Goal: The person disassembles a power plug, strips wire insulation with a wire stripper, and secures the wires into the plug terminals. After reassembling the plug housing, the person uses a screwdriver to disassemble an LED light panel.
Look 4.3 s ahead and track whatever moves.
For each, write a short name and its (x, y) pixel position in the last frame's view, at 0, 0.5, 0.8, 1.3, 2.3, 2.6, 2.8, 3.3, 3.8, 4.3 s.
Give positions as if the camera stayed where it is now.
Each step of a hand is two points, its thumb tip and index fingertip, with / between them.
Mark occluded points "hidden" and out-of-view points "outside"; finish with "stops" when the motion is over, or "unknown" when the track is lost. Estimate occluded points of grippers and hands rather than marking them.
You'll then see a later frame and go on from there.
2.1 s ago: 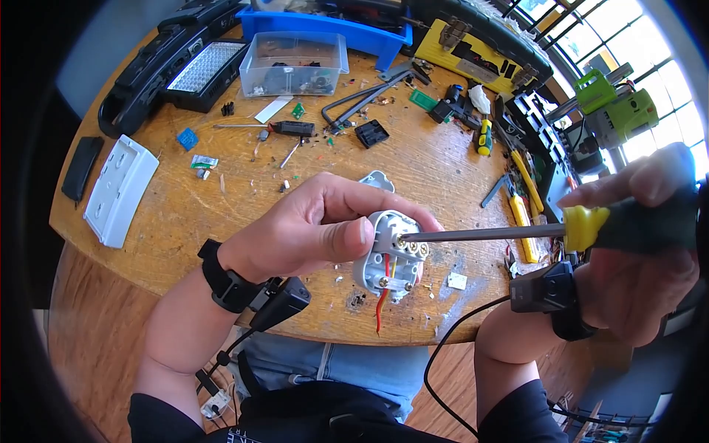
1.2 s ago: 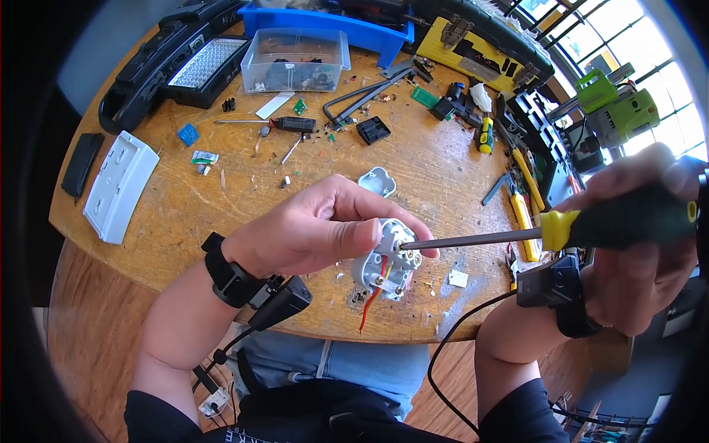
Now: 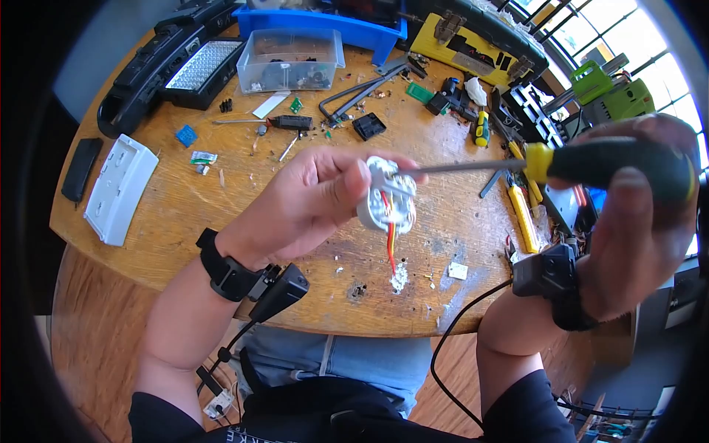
white three-pin plug body with wires: (388, 196) (396, 202) (401, 197) (410, 196) (334, 123) (324, 116) (332, 118) (331, 110) (377, 173) (391, 185)
white plug cover: (374, 179) (374, 179) (374, 179) (374, 179) (374, 179) (374, 179) (374, 179) (372, 181) (478, 156) (420, 194)
long screwdriver with dark green and yellow handle: (538, 163) (514, 253) (499, 248) (475, 243) (503, 185) (478, 152) (456, 157) (429, 137) stops
left hand: (363, 178)/(412, 169) (369, 232)/(417, 143) (390, 243)/(421, 153) (411, 214)/(416, 143) (305, 88)/(368, 99) (293, 81)/(356, 88) (292, 87)/(359, 94) (289, 85)/(349, 87) (337, 142)/(412, 139) (382, 176)/(412, 161)
right hand: (638, 179)/(638, 105) (456, 250)/(467, 225) (443, 241)/(453, 237) (437, 242)/(440, 225) (566, 167)/(520, 170) (489, 160)/(489, 158) (456, 177)/(469, 173) (349, 205)/(383, 165) (449, 189)/(488, 117) (407, 231)/(432, 148)

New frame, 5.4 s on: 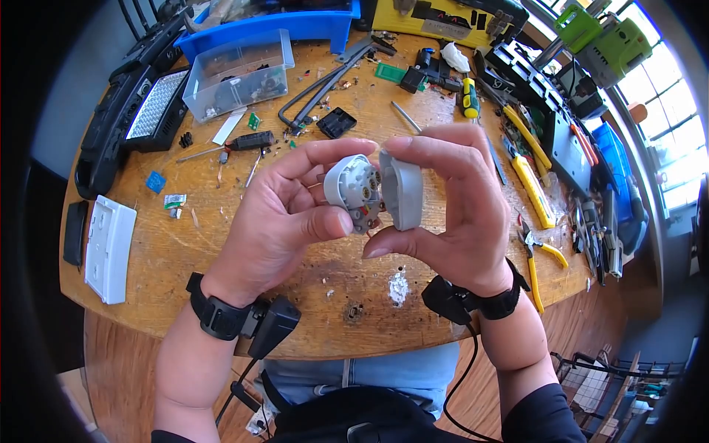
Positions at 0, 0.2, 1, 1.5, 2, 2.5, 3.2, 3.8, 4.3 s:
white three-pin plug body with wires: (352, 188) (356, 197) (346, 196) (346, 197) (347, 198) (342, 200) (343, 201) (335, 190) (332, 187)
white plug cover: (402, 190) (394, 200) (392, 201) (391, 196) (395, 194) (410, 182) (414, 182) (427, 165) (432, 176)
left hand: (351, 222)/(358, 137) (357, 235)/(360, 146) (337, 214)/(360, 155) (333, 207)/(364, 160) (328, 211)/(364, 163) (304, 210)/(367, 168) (319, 212)/(366, 163) (302, 212)/(347, 138) (324, 236)/(342, 132)
right hand: (369, 236)/(401, 137) (362, 257)/(378, 156) (375, 260)/(375, 148) (372, 252)/(379, 148) (380, 250)/(385, 140) (436, 199)/(374, 131) (436, 215)/(392, 128) (401, 217)/(400, 116) (444, 229)/(403, 117)

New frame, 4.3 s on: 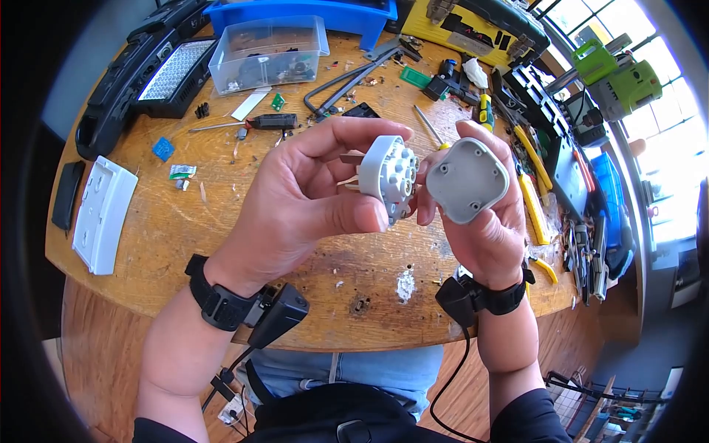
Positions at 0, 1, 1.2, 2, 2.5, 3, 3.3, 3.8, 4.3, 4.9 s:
white three-pin plug body with wires: (388, 175) (396, 187) (397, 188) (394, 192) (397, 190) (374, 168) (388, 181) (415, 193) (397, 164) (359, 130)
white plug cover: (466, 181) (428, 196) (419, 197) (414, 198) (416, 194) (382, 148) (396, 165) (418, 162) (412, 136) (365, 116)
left hand: (393, 218)/(392, 125) (404, 231)/(404, 143) (411, 236)/(405, 149) (406, 232)/(398, 168) (406, 226)/(404, 161) (365, 143)/(382, 109) (383, 166)/(394, 143) (394, 178)/(404, 177) (371, 152)/(398, 168) (312, 101)/(368, 117)
right hand: (487, 227)/(449, 122) (406, 257)/(425, 142) (397, 262)/(421, 146) (386, 253)/(408, 157) (387, 261)/(411, 149) (425, 205)/(433, 133) (392, 223)/(410, 154) (429, 200)/(433, 175) (489, 166)/(455, 144) (454, 170)/(472, 163)

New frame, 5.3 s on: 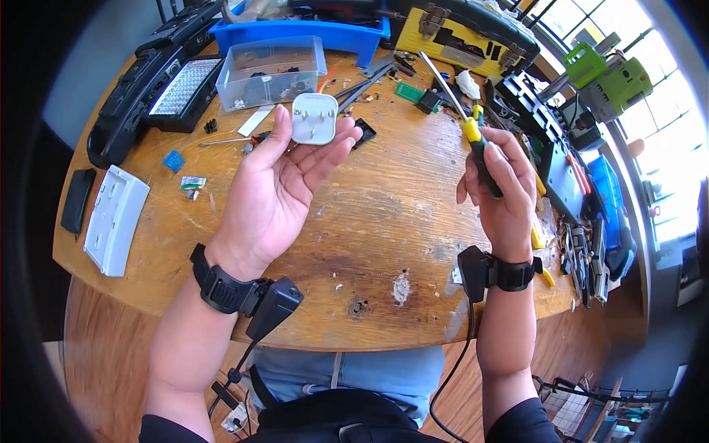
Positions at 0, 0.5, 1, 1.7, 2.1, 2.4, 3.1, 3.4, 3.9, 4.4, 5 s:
white three-pin plug body with wires: (314, 119) (323, 126) (320, 125) (312, 148) (311, 150) (307, 153) (308, 152) (301, 145) (312, 156) (273, 135) (282, 146)
white plug cover: (329, 125) (301, 116) (299, 115) (294, 143) (295, 145) (294, 148) (299, 147) (290, 141) (301, 152) (256, 126) (261, 134)
long screwdriver with dark green and yellow handle: (471, 130) (421, 175) (420, 176) (419, 187) (415, 189) (407, 193) (403, 198) (399, 192) (406, 207) (419, 181) (409, 188)
left hand: (282, 106)/(329, 108) (295, 112)/(330, 99) (299, 117)/(325, 96) (271, 100)/(329, 104) (284, 98)/(333, 107) (291, 103)/(330, 115) (301, 104)/(327, 109) (280, 95)/(320, 101) (303, 106)/(333, 112) (238, 87)/(311, 99) (253, 87)/(331, 99)
right hand: (490, 148)/(473, 137) (433, 194)/(427, 169) (431, 195)/(427, 172) (432, 204)/(429, 184) (428, 206)/(428, 188) (420, 210)/(422, 191) (415, 212)/(416, 208) (410, 212)/(423, 195) (423, 209)/(414, 236) (418, 202)/(423, 182) (411, 212)/(415, 185)

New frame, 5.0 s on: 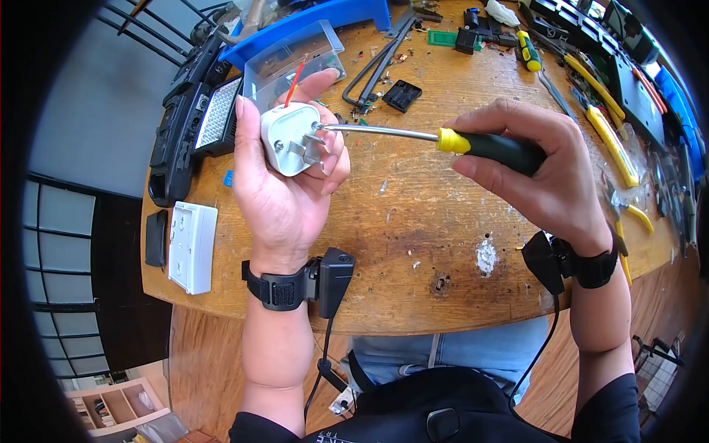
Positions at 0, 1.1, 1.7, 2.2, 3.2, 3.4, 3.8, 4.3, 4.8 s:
white three-pin plug body with wires: (295, 140) (316, 144) (312, 140) (315, 146) (317, 146) (314, 149) (305, 145) (313, 148) (306, 141)
white plug cover: (268, 136) (296, 141) (292, 137) (294, 143) (299, 143) (296, 145) (285, 143) (293, 145) (282, 140)
long screwdriver with dark green and yellow handle: (451, 141) (444, 165) (446, 152) (448, 164) (446, 162) (448, 165) (442, 159) (440, 163) (449, 149)
left hand: (237, 99)/(330, 73) (269, 98)/(342, 86) (268, 100)/(335, 83) (274, 100)/(345, 88) (277, 102)/(340, 88) (271, 102)/(338, 85) (251, 107)/(328, 81) (263, 106)/(334, 86) (258, 107)/(328, 84)
right hand: (465, 169)/(462, 135) (458, 171)/(464, 196) (461, 167)/(466, 144) (465, 163)/(463, 193) (464, 165)/(474, 186) (466, 158)/(457, 190) (460, 180)/(472, 153) (451, 164)/(462, 177) (463, 177)/(467, 150)

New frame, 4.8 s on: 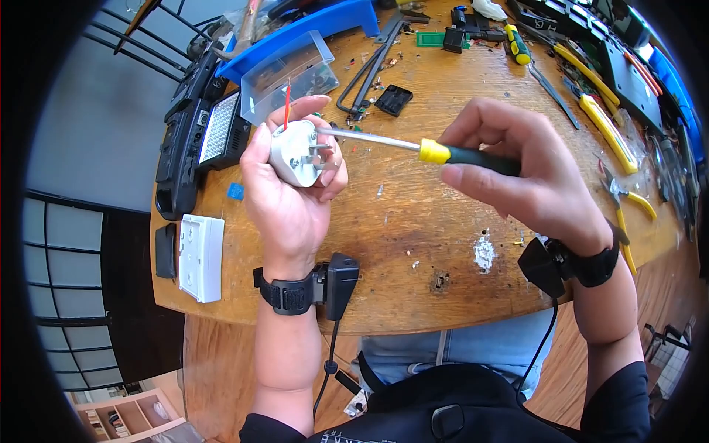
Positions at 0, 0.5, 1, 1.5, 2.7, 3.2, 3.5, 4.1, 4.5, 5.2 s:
white three-pin plug body with wires: (299, 153) (302, 148) (303, 149) (310, 153) (312, 148) (302, 147) (298, 146) (306, 155) (293, 150) (278, 159)
white plug cover: (277, 154) (282, 148) (284, 150) (295, 149) (297, 145) (287, 144) (282, 143) (290, 151) (273, 147) (255, 154)
long screwdriver with dark green and yellow handle: (433, 152) (425, 155) (424, 155) (430, 175) (419, 178) (415, 177) (413, 155) (423, 182) (414, 176) (419, 157)
left hand: (252, 125)/(316, 98) (251, 120)/(320, 96) (251, 118)/(322, 100) (267, 116)/(325, 99) (276, 111)/(327, 99) (263, 112)/(318, 96) (253, 114)/(309, 97) (262, 115)/(323, 97) (244, 118)/(312, 93) (231, 123)/(311, 99)
right hand: (448, 178)/(452, 150) (451, 181)/(447, 149) (451, 177)/(449, 147) (443, 185)/(444, 171) (430, 190)/(442, 187) (447, 216)/(449, 182) (444, 183)/(432, 147) (449, 166)/(437, 201) (435, 217)/(434, 167) (454, 178)/(429, 136)

